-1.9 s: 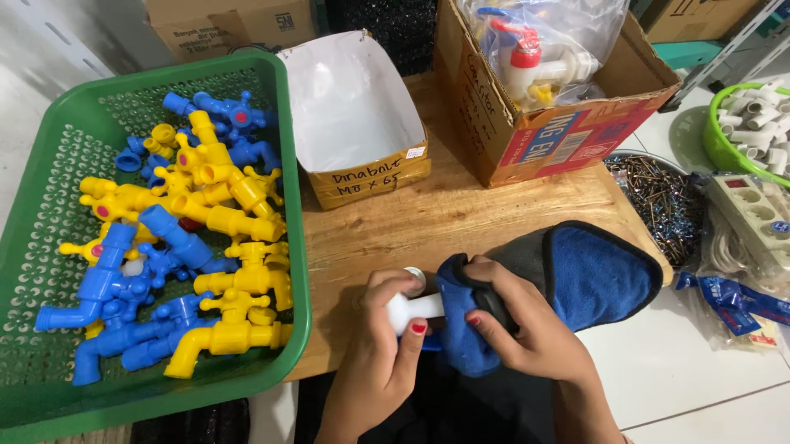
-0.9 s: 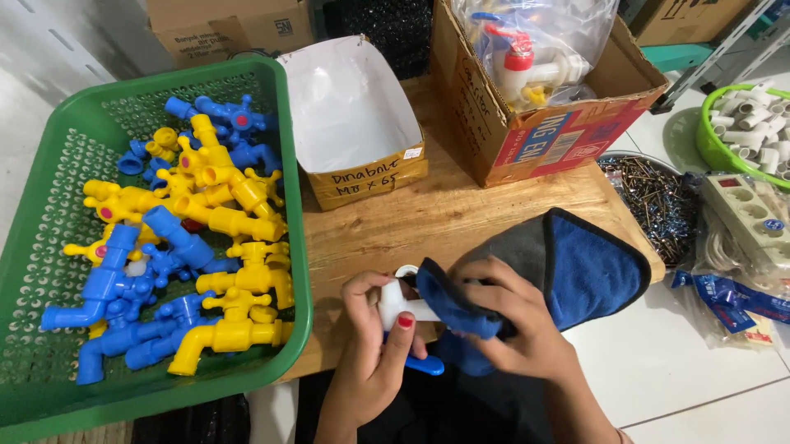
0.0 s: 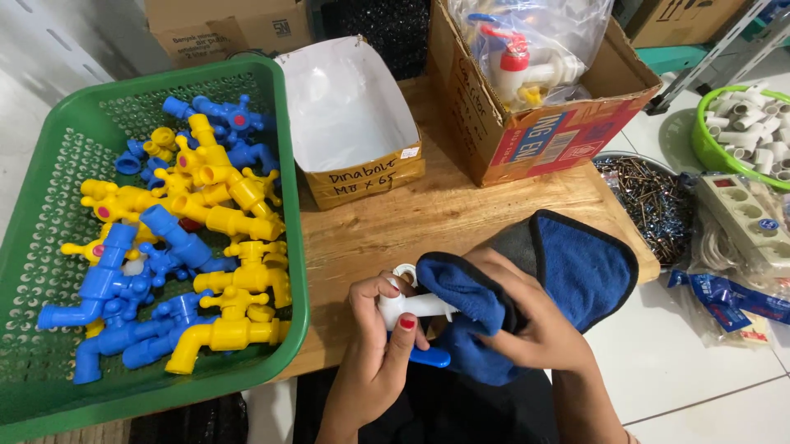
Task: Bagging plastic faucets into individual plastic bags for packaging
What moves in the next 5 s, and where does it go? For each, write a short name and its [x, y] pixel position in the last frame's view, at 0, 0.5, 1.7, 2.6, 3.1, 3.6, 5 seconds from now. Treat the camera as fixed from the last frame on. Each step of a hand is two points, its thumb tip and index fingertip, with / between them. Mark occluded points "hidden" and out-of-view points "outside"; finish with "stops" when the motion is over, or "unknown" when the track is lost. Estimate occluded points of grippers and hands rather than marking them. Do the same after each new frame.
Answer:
white faucet with blue handle: [410, 312] [414, 318] [415, 318] [427, 321] [531, 271] [519, 246] [434, 281]
left hand: [408, 319]/[399, 298] [419, 325]/[415, 305] [400, 335]/[412, 305] [438, 345]/[409, 277] [395, 301]/[399, 320] [415, 279]/[419, 270] [427, 300]/[423, 269]
right hand: [478, 320]/[458, 278] [462, 320]/[488, 320] [517, 262]/[517, 257] [448, 334]/[477, 328] [563, 302]/[584, 267] [544, 271]/[590, 235] [462, 333]/[480, 293]

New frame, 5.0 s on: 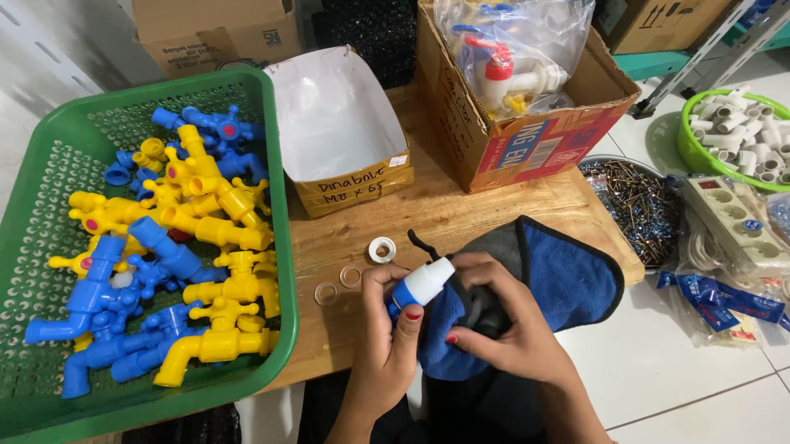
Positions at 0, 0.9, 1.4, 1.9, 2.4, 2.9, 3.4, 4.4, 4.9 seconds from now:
white faucet with blue handle: [420, 287] [435, 302] [428, 298] [434, 310] [424, 292] [428, 306] [406, 293] [386, 280] [420, 294]
blue and gray cloth: [518, 284] [531, 282] [536, 285] [537, 280] [539, 281] [528, 292] [525, 291] [523, 284] [525, 282]
left hand: [411, 306]/[409, 276] [445, 315]/[428, 296] [431, 320]/[425, 297] [426, 322]/[423, 303] [415, 299]/[421, 302] [405, 318]/[423, 302] [376, 312]/[401, 284] [362, 305]/[385, 287] [404, 302]/[420, 296]
right hand: [448, 338]/[465, 298] [437, 313]/[437, 301] [436, 316]/[442, 305] [433, 329]/[437, 307] [433, 311]/[434, 297] [464, 289]/[446, 291] [481, 263]/[459, 240] [449, 304]/[438, 280] [466, 304]/[450, 266]

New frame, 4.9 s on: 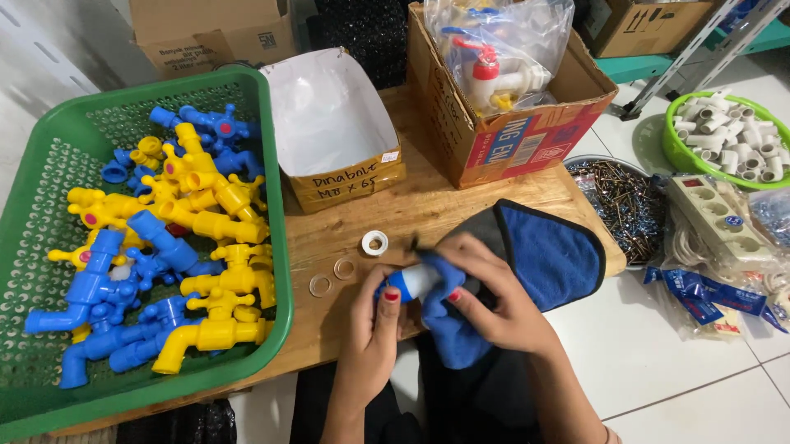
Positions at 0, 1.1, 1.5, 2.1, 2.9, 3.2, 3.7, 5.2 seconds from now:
white faucet with blue handle: [410, 284] [429, 293] [424, 292] [414, 293] [424, 302] [443, 293] [428, 309] [413, 284]
left hand: [394, 290]/[410, 286] [416, 302]/[424, 304] [426, 303]/[427, 291] [425, 302]/[421, 290] [434, 311]/[431, 288] [426, 321]/[416, 277] [411, 323]/[403, 299] [418, 308]/[406, 273]
right hand: [453, 291]/[437, 256] [471, 277]/[474, 293] [454, 274]/[471, 291] [433, 293]/[428, 274] [443, 272]/[457, 290] [488, 276]/[474, 273] [460, 323]/[463, 294] [446, 319]/[440, 284]

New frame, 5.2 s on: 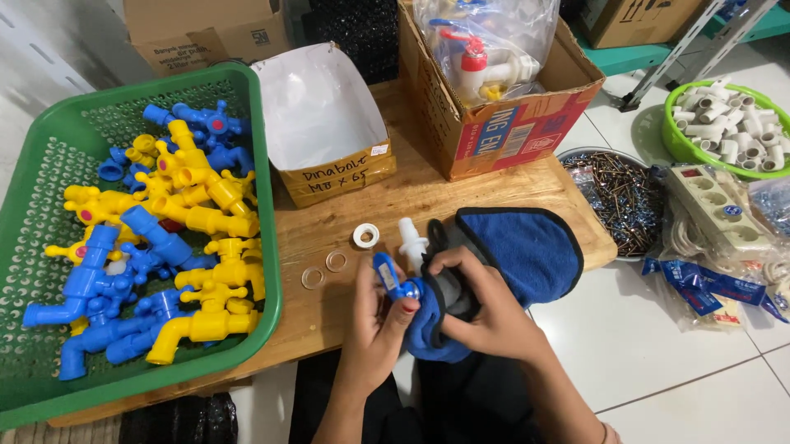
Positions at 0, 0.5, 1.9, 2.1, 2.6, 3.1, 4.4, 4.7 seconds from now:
white faucet with blue handle: [402, 274] [441, 271] [419, 290] [434, 312] [450, 347] [454, 351] [454, 317] [432, 281]
blue and gray cloth: [496, 269] [496, 277] [501, 268] [505, 274] [506, 270] [504, 264] [524, 270] [635, 205]
left hand: [406, 297]/[396, 263] [425, 300]/[405, 255] [428, 295]/[424, 293] [429, 311]/[427, 312] [448, 334]/[432, 335] [450, 336]/[436, 334] [401, 289]/[412, 325] [400, 290]/[404, 260]
right hand: [436, 308]/[430, 274] [477, 287]/[463, 257] [467, 296]/[434, 257] [484, 305]/[445, 283] [483, 319]/[468, 314] [486, 327]/[465, 326] [526, 215]/[508, 212] [737, 162]/[710, 161]

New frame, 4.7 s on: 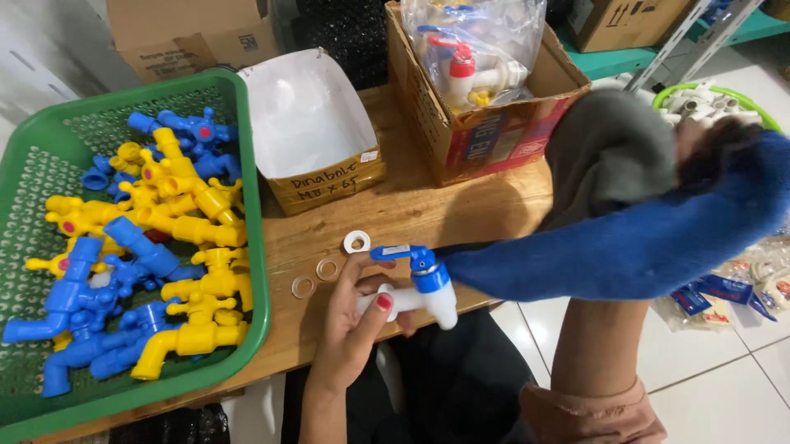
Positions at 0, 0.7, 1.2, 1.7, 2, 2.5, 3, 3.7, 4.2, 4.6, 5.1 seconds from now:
white faucet with blue handle: [422, 289] [355, 311] [392, 379] [395, 360] [378, 280] [383, 269] [383, 275] [381, 278] [379, 279] [381, 281] [376, 288]
blue and gray cloth: [623, 210] [515, 214] stops
clear ring washer: [327, 269] hidden hidden [338, 249] [380, 254] [385, 257] [374, 268] [373, 272] [371, 274] [373, 275] [365, 288]
left hand: [389, 298]/[394, 268] [324, 299]/[352, 300] [409, 389]/[403, 373] [383, 359]/[409, 343] [389, 295]/[388, 263] [376, 275]/[388, 240] [363, 273]/[389, 267] [355, 273]/[389, 259] [356, 268]/[389, 262] [357, 271]/[380, 251] [358, 284]/[383, 255]
right hand: [720, 167]/[694, 167] [452, 228]/[436, 193] [324, 288]/[308, 267] [339, 263]/[332, 241] [392, 256]/[381, 241] [389, 272]/[380, 246] [375, 285]/[369, 256] [374, 275]/[375, 265] [371, 282]/[381, 272] [368, 282]/[380, 273] [368, 302]/[374, 283]

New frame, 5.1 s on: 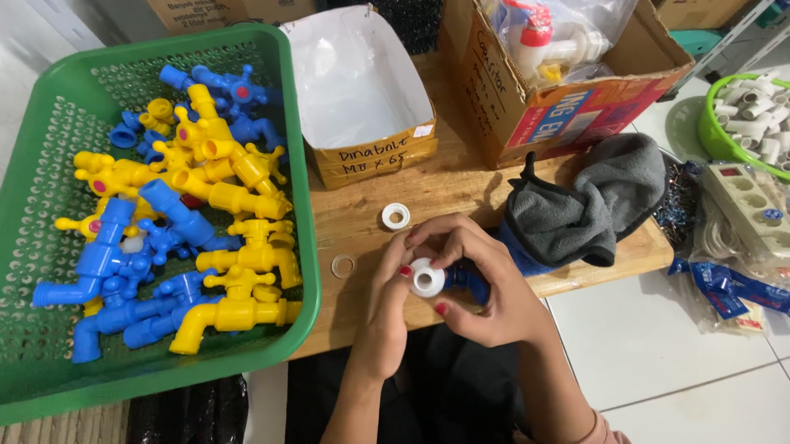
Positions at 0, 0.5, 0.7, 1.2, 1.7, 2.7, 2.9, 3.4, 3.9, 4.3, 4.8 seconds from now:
white faucet with blue handle: [430, 279] [437, 276] [435, 274] [437, 264] [428, 255] [426, 258] [425, 267] [426, 280] [426, 279] [421, 293] [398, 367]
clear ring washer: [425, 280] [435, 277] [433, 275] [438, 259] [425, 250] [425, 255] [422, 264] [422, 279] [418, 278] [409, 295] [395, 363]
left hand: [412, 273]/[438, 243] [419, 276]/[444, 251] [419, 277]/[443, 247] [422, 270]/[431, 233] [408, 260]/[425, 240] [401, 249]/[422, 249] [406, 261]/[411, 248] [405, 267]/[417, 260] [396, 247]/[416, 245] [405, 272]/[414, 249] [380, 336]/[421, 365]
right hand: [437, 298]/[437, 276] [446, 281]/[432, 269] [446, 281]/[435, 268] [446, 267]/[442, 253] [423, 274]/[436, 255] [431, 268]/[424, 262] [424, 280]/[436, 250] [421, 286]/[427, 272] [416, 286]/[411, 256] [436, 326]/[438, 251] [435, 247]/[406, 251]

